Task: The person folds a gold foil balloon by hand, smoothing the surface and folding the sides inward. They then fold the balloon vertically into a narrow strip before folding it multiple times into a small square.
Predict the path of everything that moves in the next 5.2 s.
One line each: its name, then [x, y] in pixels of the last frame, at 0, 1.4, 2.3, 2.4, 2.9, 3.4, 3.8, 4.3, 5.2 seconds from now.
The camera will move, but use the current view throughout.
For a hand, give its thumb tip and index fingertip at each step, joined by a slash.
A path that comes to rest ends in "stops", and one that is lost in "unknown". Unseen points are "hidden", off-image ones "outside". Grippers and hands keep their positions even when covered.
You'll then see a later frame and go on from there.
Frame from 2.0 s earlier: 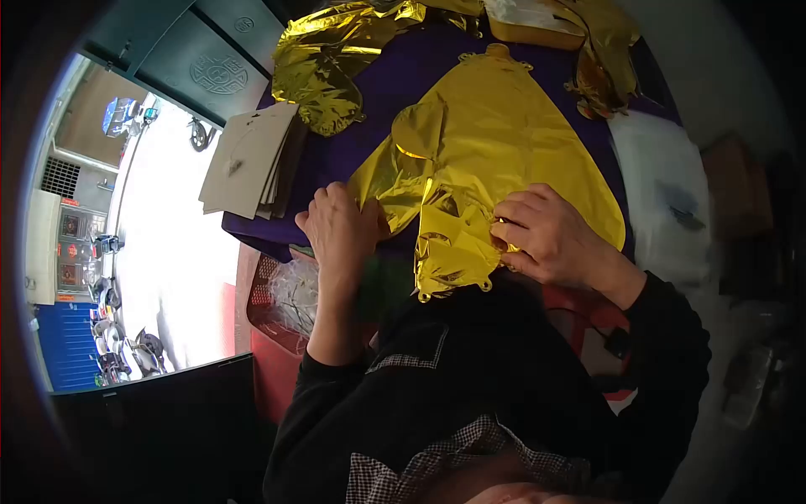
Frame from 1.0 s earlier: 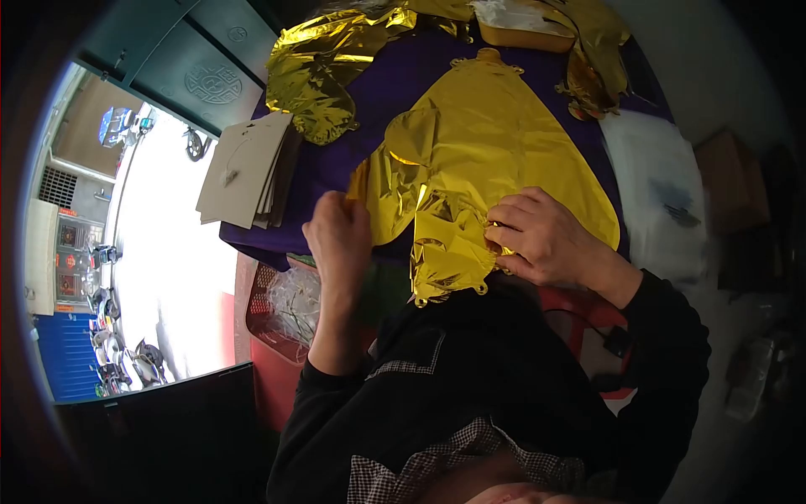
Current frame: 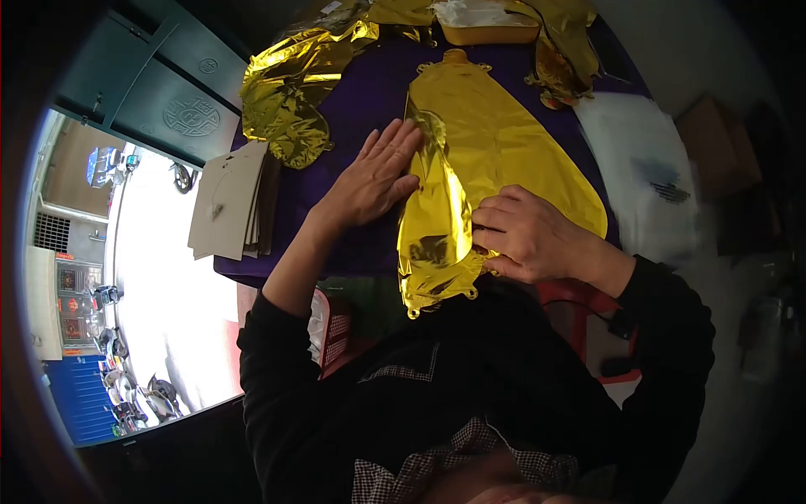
gold foil balloon: [476, 170] [465, 161] [467, 161] [467, 161] [466, 163] [463, 151] [455, 187] [454, 183] [475, 184]
left hand: [419, 181]/[414, 130] [435, 226]/[431, 137] [421, 93]/[425, 72] [412, 97]/[413, 73] [438, 211]/[437, 141] [436, 220]/[440, 142] [433, 233]/[437, 146] stops
right hand: [491, 266]/[479, 241] [462, 242]/[442, 199] [463, 252]/[444, 203] [463, 252]/[444, 203] [465, 255]/[445, 205] [456, 227]/[443, 182] [416, 159]/[408, 122] [411, 97]/[420, 68] [593, 198]/[603, 195]

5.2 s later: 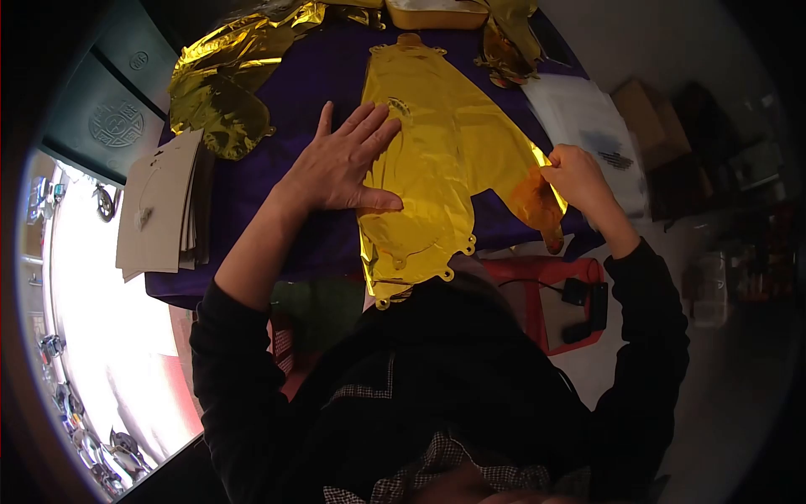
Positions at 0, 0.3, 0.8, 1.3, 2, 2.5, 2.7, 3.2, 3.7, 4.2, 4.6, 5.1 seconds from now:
gold foil balloon: [431, 161] [429, 160] [418, 161] [407, 165] [411, 165] [409, 160] stops
left hand: [397, 211]/[391, 119] [397, 209]/[389, 119] [399, 209]/[391, 118] [389, 199]/[388, 120] [389, 189]/[391, 120] [385, 184]/[390, 120] unknown
right hand: [547, 168]/[556, 165] [547, 145]/[550, 157] [526, 115]/[517, 128] [476, 107]/[439, 129] [469, 214]/[459, 159] [476, 219]/[461, 157] [474, 227]/[460, 160] [476, 224]/[463, 152] [466, 237]/[447, 164] [458, 219]/[435, 158] [449, 231]/[422, 176] [454, 233]/[426, 178]

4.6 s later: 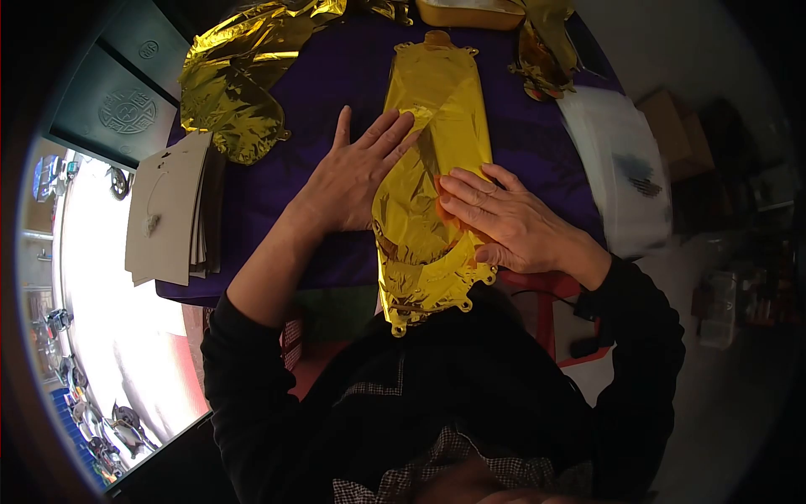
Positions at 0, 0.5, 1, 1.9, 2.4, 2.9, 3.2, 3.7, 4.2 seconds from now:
right hand: [470, 263]/[446, 198] [476, 266]/[451, 200] [475, 268]/[452, 200] [469, 274]/[453, 195] [468, 275]/[449, 193] [487, 248]/[449, 180] [507, 207]/[471, 162] [493, 261]/[498, 187] [495, 247]/[482, 167]

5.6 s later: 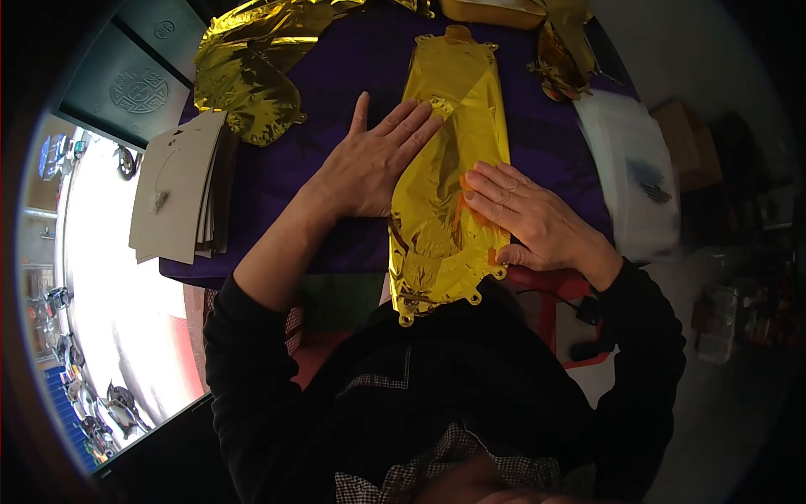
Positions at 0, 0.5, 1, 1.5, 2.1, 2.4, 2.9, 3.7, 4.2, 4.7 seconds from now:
gold foil balloon: [451, 170] [448, 168] [450, 173] [452, 179] [464, 213] [467, 248] [460, 249] [454, 169] [447, 166] [441, 167]
left hand: [425, 196]/[435, 116] [421, 192]/[432, 101] [377, 185]/[419, 169] [378, 191]/[412, 182] [413, 248]/[430, 225] [421, 277]/[427, 270] [409, 274]/[423, 271] [413, 229]/[394, 225] [397, 227]/[391, 229] [396, 228]/[379, 205]
right hand: [492, 267]/[470, 193] [488, 271]/[462, 206] [487, 274]/[465, 205] [463, 262]/[452, 233] [484, 300]/[479, 283] [528, 330]/[535, 285] [511, 274]/[512, 271] [508, 225]/[523, 175] [508, 228]/[542, 166] [498, 222]/[513, 186]

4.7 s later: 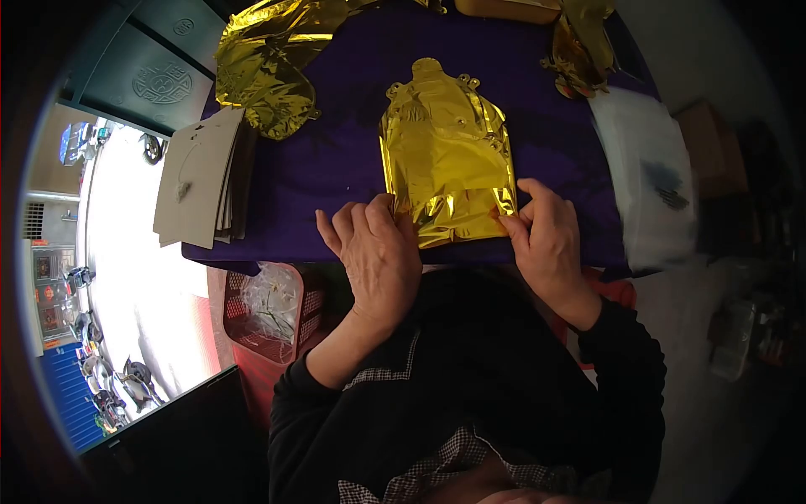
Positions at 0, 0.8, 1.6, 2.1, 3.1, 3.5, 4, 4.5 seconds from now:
left hand: [401, 221]/[385, 199] [469, 203]/[408, 149] [478, 237]/[423, 154] [475, 250]/[428, 141] [483, 231]/[423, 153] [484, 232]/[424, 155] [491, 235]/[456, 160] [491, 235]/[466, 164]
right hand: [503, 220]/[517, 185] [505, 220]/[510, 215] [516, 161]/[521, 156] [506, 160]/[509, 156] [492, 144]/[506, 140] [518, 152]/[513, 143] [494, 154]/[498, 146] [489, 155]/[497, 145]

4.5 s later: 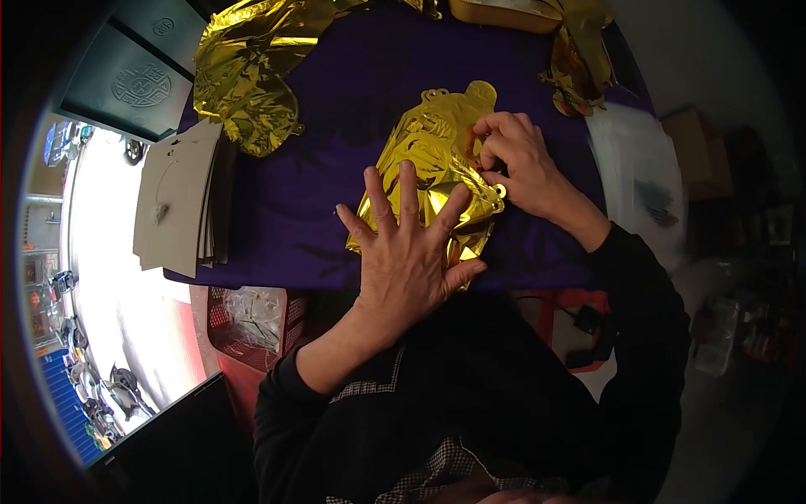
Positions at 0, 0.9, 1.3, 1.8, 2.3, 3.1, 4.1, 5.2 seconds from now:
gold foil balloon: [437, 179] [435, 181] [467, 239] [510, 306] [491, 314] [477, 295] [477, 312] [471, 326]
right hand: [483, 175]/[491, 166] [516, 247]/[506, 273] [515, 294]/[480, 306] [529, 310]/[506, 301] [527, 319]/[504, 310] [509, 314]/[496, 320] [503, 327]/[484, 334] [505, 324]/[506, 344]

